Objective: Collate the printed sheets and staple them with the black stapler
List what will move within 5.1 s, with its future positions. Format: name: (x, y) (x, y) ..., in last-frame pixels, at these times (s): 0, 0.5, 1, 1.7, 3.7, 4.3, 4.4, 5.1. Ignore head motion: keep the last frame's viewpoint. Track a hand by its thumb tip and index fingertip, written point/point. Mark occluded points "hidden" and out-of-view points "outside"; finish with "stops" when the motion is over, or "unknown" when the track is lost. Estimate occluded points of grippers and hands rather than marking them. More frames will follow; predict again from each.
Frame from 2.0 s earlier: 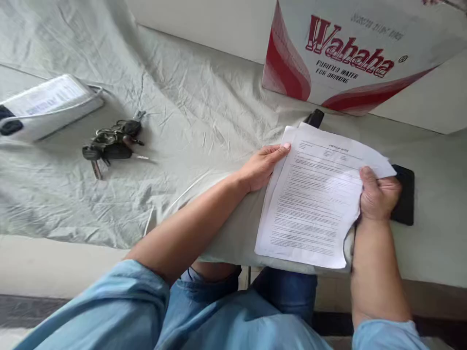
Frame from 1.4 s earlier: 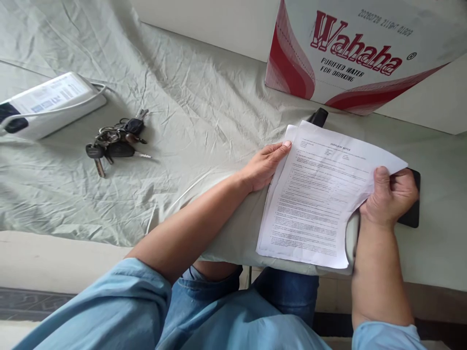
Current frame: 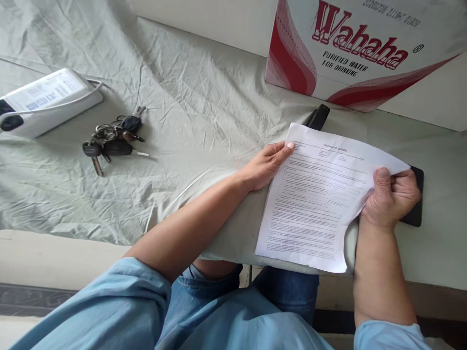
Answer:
stack of printed sheets: (317, 197) (317, 181) (325, 167) (397, 131) (353, 206) (367, 202) (366, 201) (362, 223)
black stapler: (318, 119) (318, 119) (318, 119) (318, 119) (318, 119) (330, 125) (330, 125) (328, 115)
left hand: (301, 141)/(307, 154) (288, 125)/(302, 137) (303, 143)/(305, 159) (285, 132)/(287, 131) (296, 132)/(304, 134) (295, 148)/(323, 133) (297, 148)/(323, 135) (304, 145)/(312, 123)
right hand: (378, 169)/(378, 176) (350, 174)/(351, 167) (360, 172)/(352, 171) (391, 203)/(416, 189) (363, 237)/(369, 223) (367, 234)/(375, 223) (365, 233)/(372, 222) (348, 260)/(365, 244)

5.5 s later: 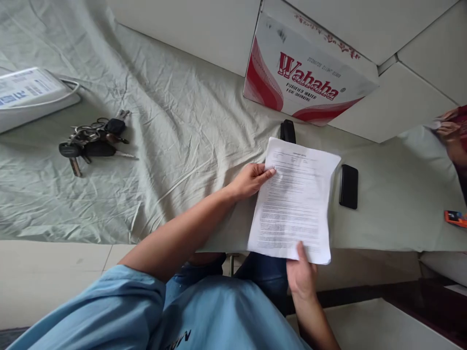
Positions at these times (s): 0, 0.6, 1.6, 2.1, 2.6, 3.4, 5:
stack of printed sheets: (294, 199) (285, 197) (290, 201) (289, 197) (291, 201) (287, 185) (304, 190)
left hand: (281, 172)/(275, 183) (272, 151)/(275, 163) (273, 156)/(278, 162) (274, 156)/(279, 163) (272, 156)/(277, 160) (270, 150)/(271, 158) (258, 158)/(258, 154)
right hand: (304, 238)/(306, 225) (317, 194)/(321, 192) (328, 194)/(323, 192) (334, 194)/(327, 197) (333, 195)/(330, 196) (339, 202)/(336, 196) (315, 218)/(324, 201)

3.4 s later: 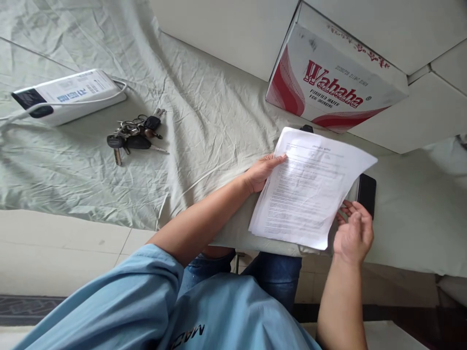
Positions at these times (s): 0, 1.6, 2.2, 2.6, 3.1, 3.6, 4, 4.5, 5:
stack of printed sheets: (303, 189) (320, 196) (326, 197) (324, 203) (333, 206) (342, 203) (345, 198) (342, 199) (343, 201)
black stapler: (307, 129) (307, 129) (307, 129) (307, 129) (307, 129) (307, 129) (307, 129) (310, 142) (310, 139)
left hand: (290, 153)/(289, 161) (277, 160)/(276, 156) (293, 163)/(281, 171) (286, 165)/(279, 169) (284, 170)/(283, 172) (281, 162)/(286, 161) (281, 156)/(299, 141) (288, 162)/(307, 147) (288, 161)/(304, 145)
right hand: (356, 211)/(352, 205) (329, 224)/(338, 208) (329, 230)/(337, 213) (321, 235)/(329, 218) (328, 238)/(336, 223) (336, 231)/(339, 221) (336, 224)/(340, 217) (331, 222)/(334, 217) (329, 227)/(334, 218)

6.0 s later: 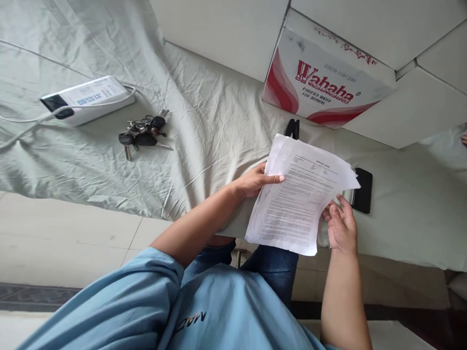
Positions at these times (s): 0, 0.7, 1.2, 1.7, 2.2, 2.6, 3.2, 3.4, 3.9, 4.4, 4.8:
stack of printed sheets: (296, 196) (304, 198) (296, 200) (296, 199) (302, 198) (298, 201) (296, 200) (296, 197) (295, 197) (294, 196) (306, 181)
left hand: (286, 180)/(287, 175) (277, 154)/(288, 166) (283, 161)/(292, 175) (284, 163)/(290, 176) (284, 162)/(292, 173) (284, 162)/(288, 174) (283, 161)/(289, 174) (283, 161)/(288, 174) (283, 162)/(289, 174) (285, 163)/(288, 174) (277, 152)/(286, 162)
right hand: (331, 204)/(334, 196) (341, 201)/(338, 198) (332, 199)/(328, 196) (332, 199)/(327, 196) (345, 201)/(340, 206) (341, 201)/(336, 207) (340, 193)/(335, 199) (339, 192)/(336, 198) (336, 193)/(333, 198) (334, 193)/(330, 197) (341, 218)/(337, 204)

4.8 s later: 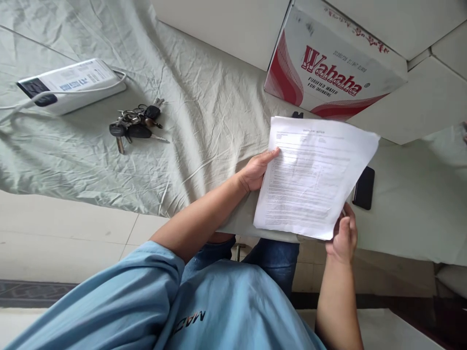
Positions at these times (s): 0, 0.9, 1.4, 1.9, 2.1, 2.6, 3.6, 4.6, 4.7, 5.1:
stack of printed sheets: (309, 177) (318, 190) (317, 181) (330, 201) (331, 202) (331, 203) (333, 197) (331, 196) (327, 199) (329, 201)
black stapler: (297, 115) (297, 115) (297, 115) (297, 115) (304, 130) (304, 131) (305, 135) (306, 136) (304, 136) (315, 123)
left hand: (281, 147)/(290, 157) (278, 152)/(276, 129) (284, 144)/(270, 150) (281, 125)/(275, 130) (299, 130)/(290, 126) unknown
right hand: (344, 216)/(339, 201) (329, 217)/(336, 210) (327, 213)/(331, 204) (334, 225)/(339, 217) (335, 225)/(340, 219) (335, 227)/(339, 220) (336, 219)/(342, 214) (329, 219)/(334, 213) (325, 224)/(329, 217) (318, 230)/(320, 222)

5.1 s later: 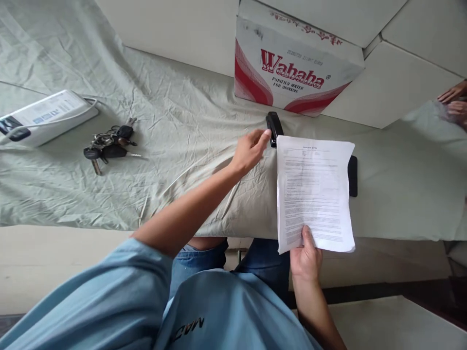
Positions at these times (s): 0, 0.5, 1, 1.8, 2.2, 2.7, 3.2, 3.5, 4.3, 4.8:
stack of printed sheets: (314, 193) (276, 179) (277, 179) (275, 175) (278, 176) (274, 177) (276, 178) stops
left hand: (271, 131)/(273, 136) (264, 167)/(265, 171) (264, 169)/(266, 174) (263, 166)/(263, 166) (261, 160)/(264, 163) (252, 147)/(259, 157) (254, 150)/(262, 156) (259, 156)/(266, 162) (254, 150)/(260, 152) (257, 154)/(265, 158)
right hand: (305, 223)/(309, 216) (346, 202)/(366, 202) (337, 174)/(362, 171) (327, 189)/(319, 178) (306, 177)/(305, 179) (311, 176)/(313, 184) (319, 176)/(320, 176) (318, 175)/(319, 177) stops

